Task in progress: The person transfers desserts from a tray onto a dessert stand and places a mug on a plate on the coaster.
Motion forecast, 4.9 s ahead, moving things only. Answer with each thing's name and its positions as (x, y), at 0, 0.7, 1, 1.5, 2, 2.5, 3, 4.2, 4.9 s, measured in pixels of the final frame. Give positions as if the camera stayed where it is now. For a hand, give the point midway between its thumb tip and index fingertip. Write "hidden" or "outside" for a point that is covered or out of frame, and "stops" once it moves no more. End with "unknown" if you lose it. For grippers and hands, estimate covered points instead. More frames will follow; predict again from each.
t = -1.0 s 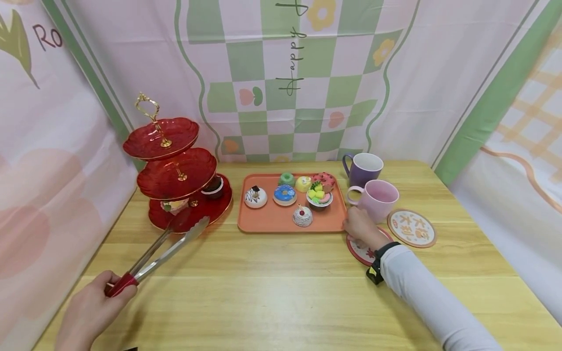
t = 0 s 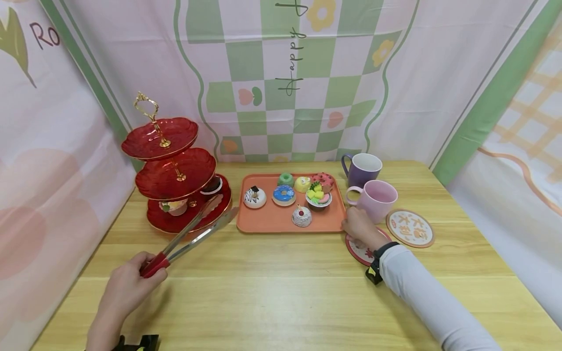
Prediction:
metal tongs with red handle: (187, 238) (203, 232) (216, 226) (232, 222) (243, 220) (252, 216) (264, 213) (282, 208) (289, 207)
left hand: (169, 268) (186, 256) (197, 253) (214, 248) (224, 244) (234, 240) (248, 235) (269, 227) (275, 227)

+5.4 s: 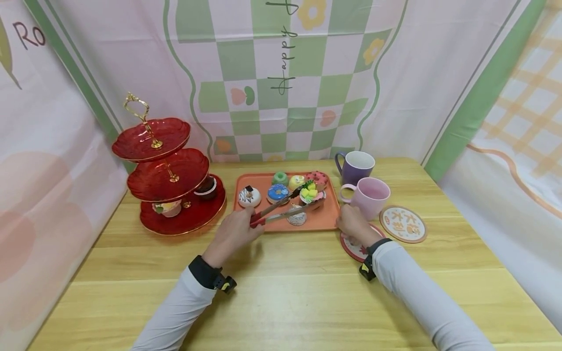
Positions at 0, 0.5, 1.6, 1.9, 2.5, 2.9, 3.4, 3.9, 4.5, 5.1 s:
metal tongs with red handle: (283, 207) (278, 207) (250, 213) (238, 216) (217, 216) (207, 220) (197, 223) (180, 228) (168, 233) (162, 233)
cupcake with yellow fruit topping: (312, 194) (308, 191) (283, 191) (271, 192) (249, 191) (239, 193) (230, 194) (213, 197) (200, 202) (192, 204)
left hand: (269, 226) (264, 226) (235, 236) (223, 240) (201, 244) (191, 247) (181, 248) (165, 256) (152, 262) (147, 266)

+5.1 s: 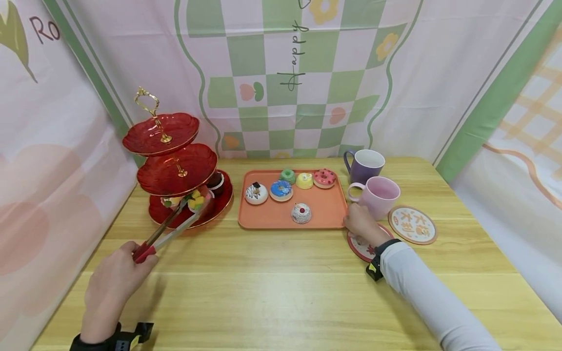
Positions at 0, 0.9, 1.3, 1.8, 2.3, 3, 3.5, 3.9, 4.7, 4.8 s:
metal tongs with red handle: (170, 227) (169, 231) (163, 238) (159, 249) (173, 244) (199, 232) (218, 220) (222, 218) (228, 213) (228, 213)
left hand: (155, 259) (153, 264) (146, 271) (142, 287) (156, 282) (185, 260) (202, 243) (208, 242) (214, 236) (214, 236)

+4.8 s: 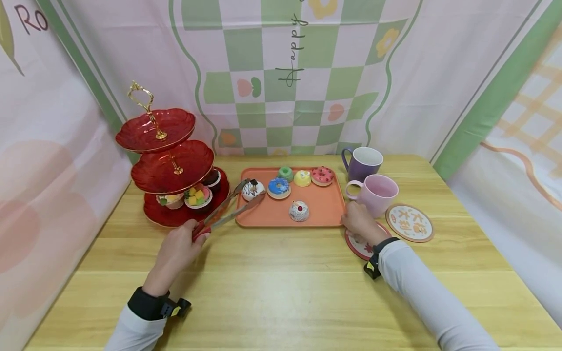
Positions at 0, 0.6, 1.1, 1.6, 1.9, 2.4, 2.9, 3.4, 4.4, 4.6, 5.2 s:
metal tongs with red handle: (225, 212) (225, 212) (224, 213) (223, 207) (220, 202) (206, 194) (188, 187) (179, 186) (172, 182) stops
white donut with chocolate drizzle: (253, 190) (254, 190) (253, 191) (253, 184) (252, 176) (239, 163) (220, 153) (207, 152) (196, 153) (195, 153) (196, 158)
left hand: (211, 235) (210, 235) (208, 236) (206, 234) (202, 232) (189, 226) (172, 221) (163, 220) (155, 216) stops

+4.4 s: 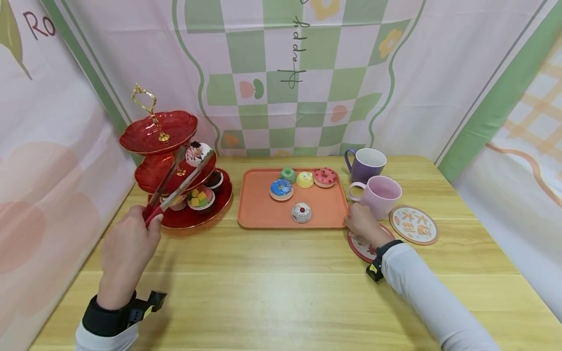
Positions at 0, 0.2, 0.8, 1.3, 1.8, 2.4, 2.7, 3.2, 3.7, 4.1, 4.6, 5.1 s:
metal tongs with red handle: (175, 183) (174, 183) (174, 184) (176, 187) (186, 187) (204, 191) (213, 191) (225, 200) (231, 206) (240, 210) (250, 210) (251, 210)
left hand: (157, 218) (156, 219) (156, 219) (158, 221) (169, 222) (187, 222) (196, 221) (207, 231) (215, 235) (224, 235) (234, 234) (235, 234)

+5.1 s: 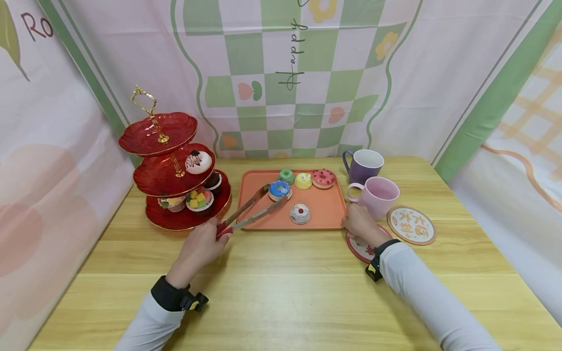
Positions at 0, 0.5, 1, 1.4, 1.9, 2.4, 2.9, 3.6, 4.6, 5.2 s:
metal tongs with red handle: (249, 211) (248, 212) (245, 211) (241, 211) (227, 211) (209, 211) (192, 211) (171, 211) (135, 219) (117, 221)
blue frosted donut: (279, 190) (279, 190) (279, 187) (276, 184) (265, 181) (250, 175) (236, 171) (214, 165) (176, 169) (157, 169)
left hand: (234, 235) (235, 234) (232, 233) (224, 235) (210, 240) (193, 242) (176, 243) (153, 248) (112, 261) (94, 262)

